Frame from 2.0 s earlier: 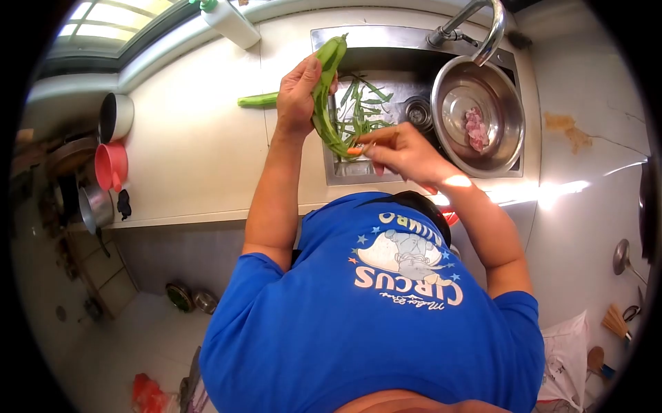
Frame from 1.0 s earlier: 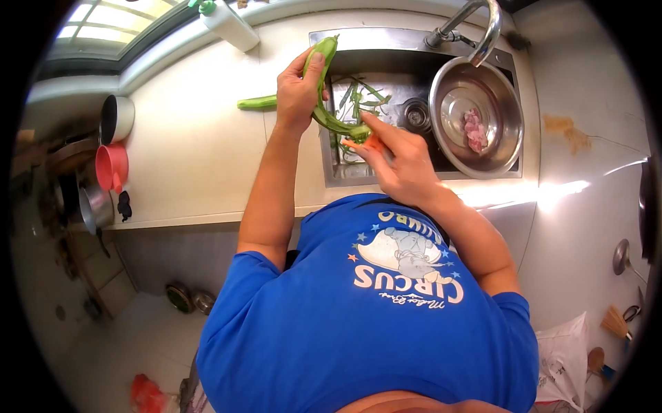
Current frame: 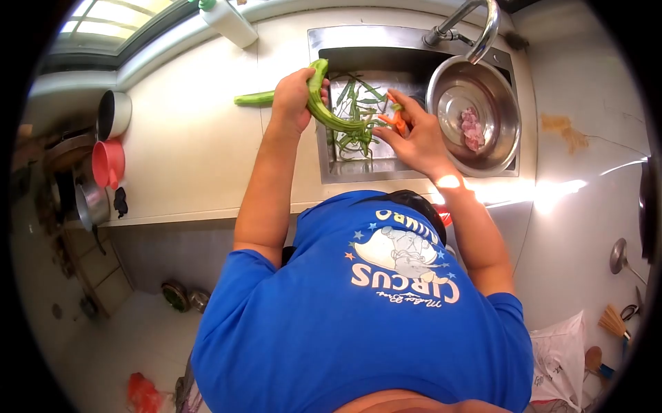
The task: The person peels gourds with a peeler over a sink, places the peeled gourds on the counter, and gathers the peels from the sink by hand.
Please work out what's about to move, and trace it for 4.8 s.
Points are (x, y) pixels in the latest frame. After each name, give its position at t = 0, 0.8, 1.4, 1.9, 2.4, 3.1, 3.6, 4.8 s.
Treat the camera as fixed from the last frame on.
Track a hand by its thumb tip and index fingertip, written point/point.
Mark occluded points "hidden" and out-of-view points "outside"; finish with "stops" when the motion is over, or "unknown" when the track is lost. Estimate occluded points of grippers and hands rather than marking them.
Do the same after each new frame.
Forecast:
short curved green gourd: (319, 108) (330, 107) (287, 111) (268, 115) (289, 110) (269, 97) (285, 95) (256, 147)
orange peeler: (398, 123) (367, 132) (376, 142) (356, 164) (334, 158) (366, 153) (330, 146) (368, 144)
left hand: (310, 71)/(320, 71) (320, 82)/(321, 79) (267, 94)/(288, 82) (245, 98)/(261, 87) (286, 87)/(290, 83) (228, 88)/(275, 75) (246, 92)/(289, 74) (259, 146)/(252, 138)
right hand: (377, 132)/(388, 97) (357, 138)/(366, 113) (354, 150)/(365, 124) (342, 177)/(352, 146) (320, 173)/(330, 133) (350, 165)/(357, 135) (313, 158)/(330, 148) (354, 139)/(357, 122)

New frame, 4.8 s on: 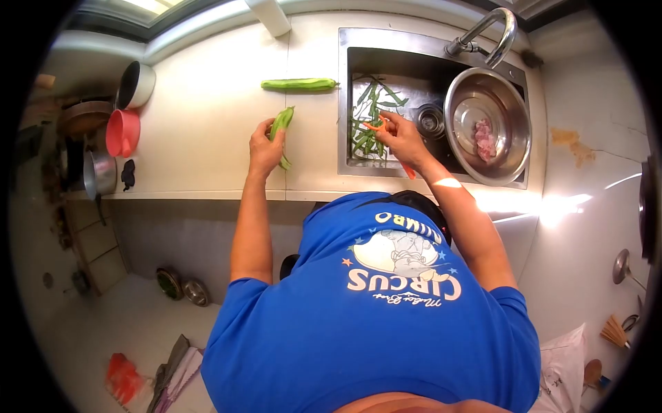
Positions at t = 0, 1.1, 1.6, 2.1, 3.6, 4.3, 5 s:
short curved green gourd: (277, 130) (229, 132) stops
orange peeler: (389, 136) (265, 118) (284, 103) (269, 101) stops
left hand: (282, 127)/(275, 120) (245, 162)/(224, 159) (326, 180)/(287, 165) (328, 179)/(290, 165) (336, 131)/(325, 105) (335, 130)/(322, 105) (335, 131)/(320, 104)
right hand: (376, 130)/(379, 115) (288, 169)/(279, 148) (287, 157)/(281, 128) (286, 155)/(278, 126) (370, 82)/(380, 82) (376, 85)/(379, 85) (362, 105)/(365, 104)

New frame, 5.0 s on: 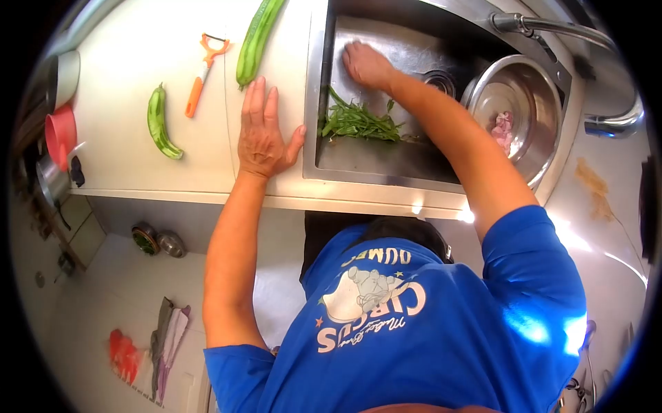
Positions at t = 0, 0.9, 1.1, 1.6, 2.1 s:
pile of green peels: (358, 121) (336, 112) (340, 122) (350, 123) (327, 115)
right hand: (346, 63)/(351, 60) (328, 125)/(347, 107) (341, 131)/(349, 118) (387, 85)/(408, 91) (328, 112)/(342, 107)

